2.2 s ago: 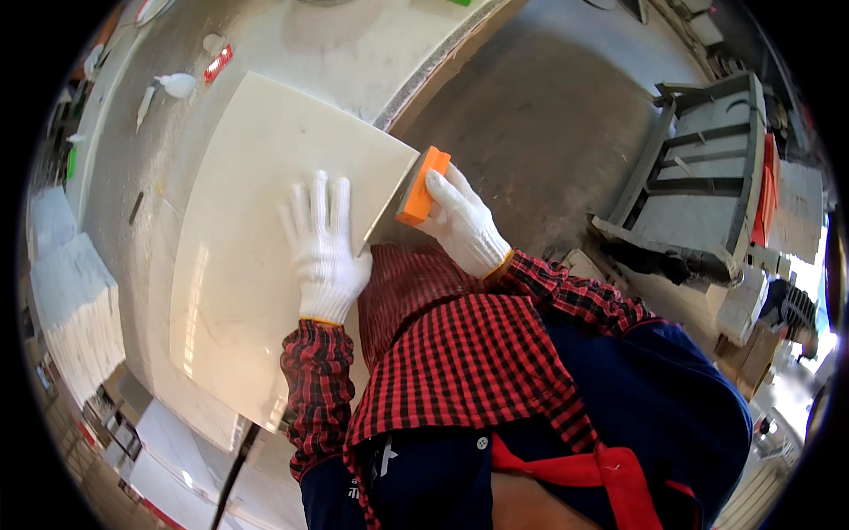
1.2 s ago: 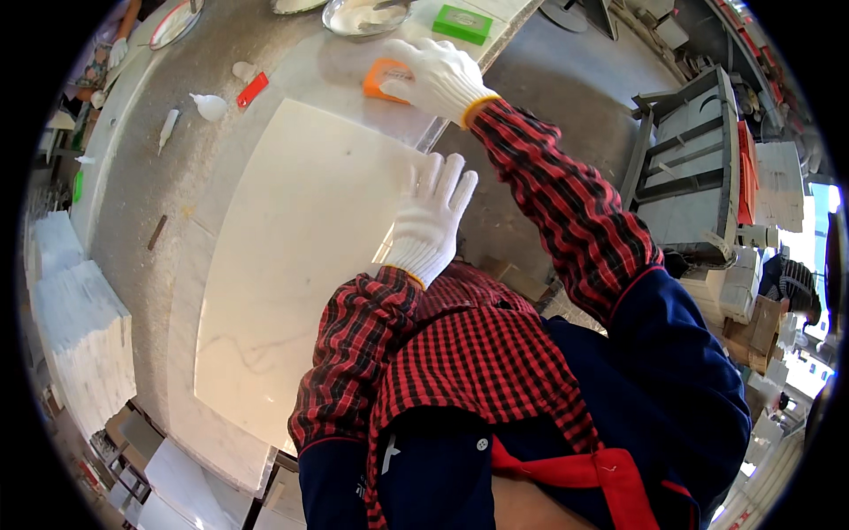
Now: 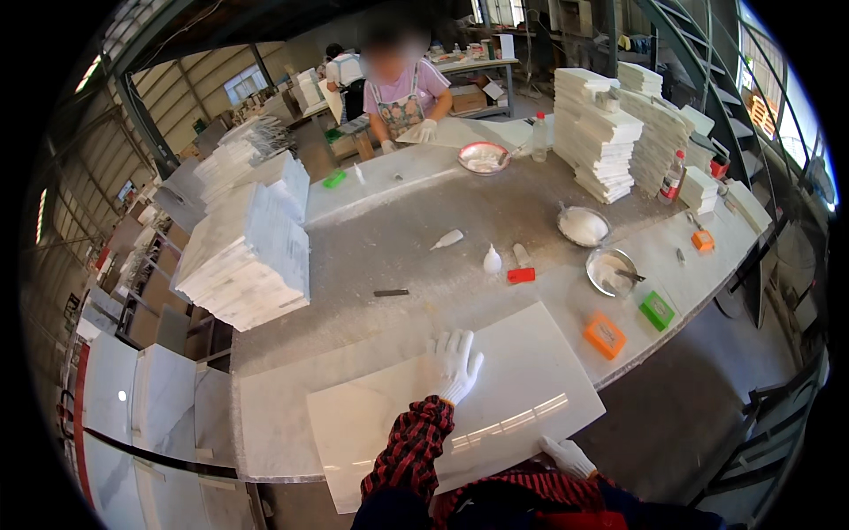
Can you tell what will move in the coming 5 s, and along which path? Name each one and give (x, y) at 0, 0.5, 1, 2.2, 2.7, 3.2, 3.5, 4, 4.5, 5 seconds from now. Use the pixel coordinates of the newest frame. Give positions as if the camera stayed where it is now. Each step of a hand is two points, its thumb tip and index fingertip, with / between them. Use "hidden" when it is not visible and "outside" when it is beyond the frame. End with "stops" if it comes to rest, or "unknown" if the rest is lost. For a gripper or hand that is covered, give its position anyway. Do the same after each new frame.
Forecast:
white polished marble tile: (458, 404) (461, 389) (457, 396) (524, 411) (507, 414) (495, 395) (504, 398) (502, 408) stops
left hand: (480, 354)/(471, 333) (482, 353)/(470, 323) (461, 351)/(436, 342) (509, 466)/(533, 458) (509, 467)/(520, 457) (393, 443)/(367, 424) (418, 359)/(389, 332) (417, 353)/(393, 325) (416, 344)/(388, 325) (409, 334)/(389, 320)
right hand: (543, 438)/(534, 453) (547, 433)/(534, 438) (546, 431)/(526, 436) (503, 348)/(512, 342) (484, 353)/(494, 348) (484, 343)/(495, 348) (495, 346)/(509, 353) (490, 345)/(497, 343) (444, 361)/(453, 337) (448, 345)/(450, 337)

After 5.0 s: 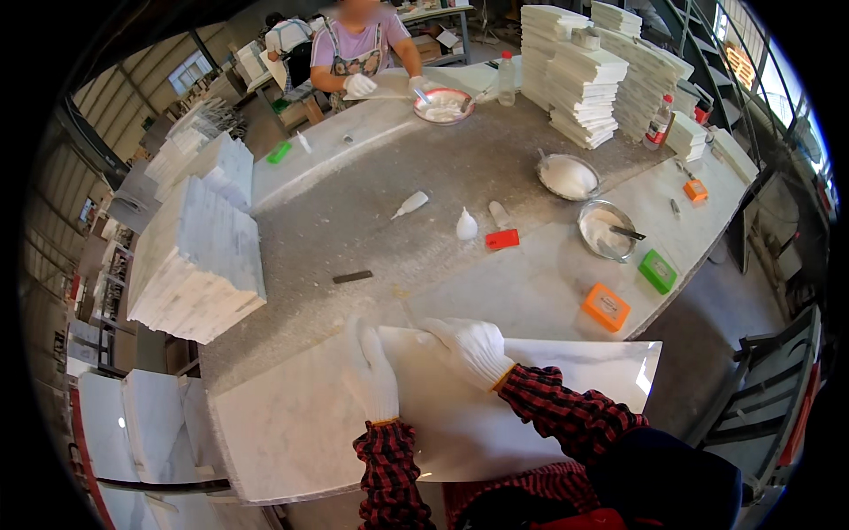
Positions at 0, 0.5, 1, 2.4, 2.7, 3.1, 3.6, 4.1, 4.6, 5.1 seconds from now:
white polished marble tile: (504, 404) (506, 403) (508, 401) (504, 397) (501, 398) (504, 395) (492, 401) (483, 399) stops
flat metal scraper blade: (606, 249) (606, 249) (606, 249) (612, 245) (612, 238) (612, 242) (532, 260) (392, 319) (391, 321) (386, 326)
left hand: (377, 335)/(352, 319) (395, 343)/(359, 318) (384, 346)/(351, 325) (377, 340)/(354, 321) (376, 345)/(348, 324) stops
right hand: (425, 341)/(427, 329) (593, 281)/(596, 266) (635, 267)/(645, 252) (614, 255)/(617, 247) (624, 243)/(622, 239) (628, 248)/(622, 246) (553, 261)/(544, 260) (429, 301)/(423, 301) stops

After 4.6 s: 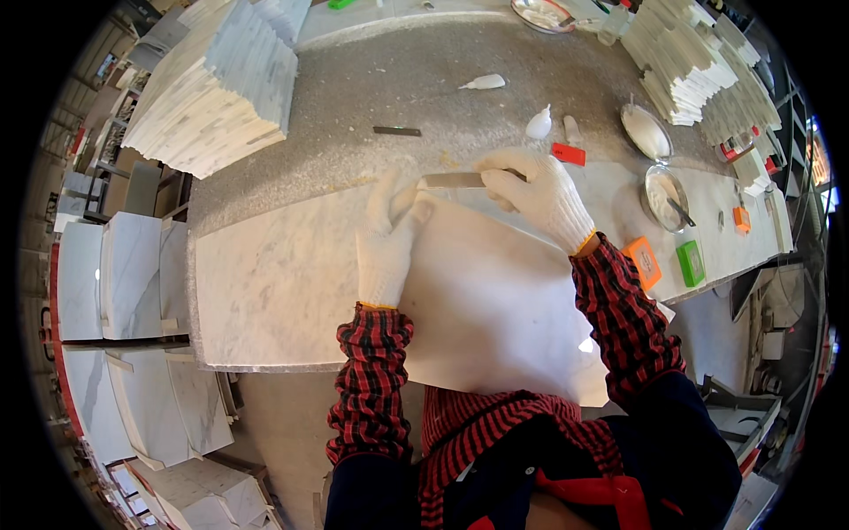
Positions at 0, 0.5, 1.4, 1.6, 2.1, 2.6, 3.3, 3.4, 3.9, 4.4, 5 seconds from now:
flat metal scraper blade: (454, 179) (449, 181) (680, 216) (676, 211) (670, 223) stops
round white squeeze bottle with nozzle: (539, 125) (539, 125) (539, 125) (539, 125) (539, 125) (523, 120) (468, 188) (464, 189) (459, 188) (457, 185) (498, 139)
left hand: (425, 206)/(389, 174) (421, 206)/(392, 177) (417, 212)/(401, 182) (417, 212)/(400, 181) (414, 215)/(396, 188) (420, 216)/(403, 188) (425, 214)/(406, 183) (425, 213)/(402, 182) (426, 214)/(394, 181) (426, 216)/(393, 180) (443, 225)/(397, 177)
right hand: (494, 176)/(484, 174) (490, 178)/(482, 171) (694, 234)/(693, 225) (682, 228)/(681, 223) (564, 149)/(573, 128) (524, 138)/(523, 133) (483, 188)/(482, 178) (482, 187)/(480, 177) (476, 187)/(476, 181) (472, 184)/(475, 182) (510, 153)/(501, 157)

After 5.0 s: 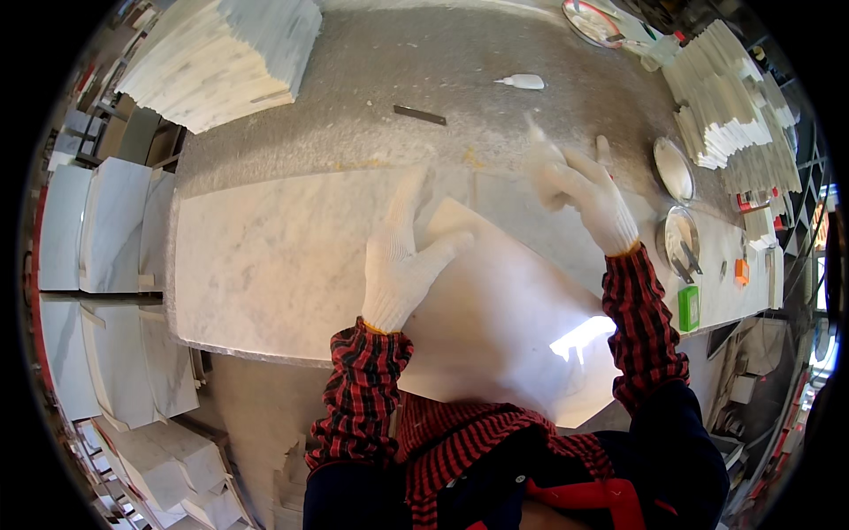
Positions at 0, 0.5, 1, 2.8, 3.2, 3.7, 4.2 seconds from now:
white polished marble tile: (507, 321) (510, 327) (517, 338) (520, 332) (521, 336) (518, 339) (519, 348)
flat metal scraper blade: (682, 270) (682, 270) (682, 270) (483, 193) (473, 194) (568, 220) (626, 241)
left hand: (463, 237)/(419, 172) (467, 233)/(418, 162) (407, 193)/(372, 168) (391, 184)/(391, 182) (396, 188)/(394, 169) (436, 185)/(403, 164) (459, 216)/(429, 164)
right hand: (548, 171)/(535, 171) (537, 140)/(545, 132) (693, 264)/(705, 252) (521, 192)/(509, 194) (511, 192)/(501, 189) (670, 243)/(661, 240) (648, 268)/(650, 262)

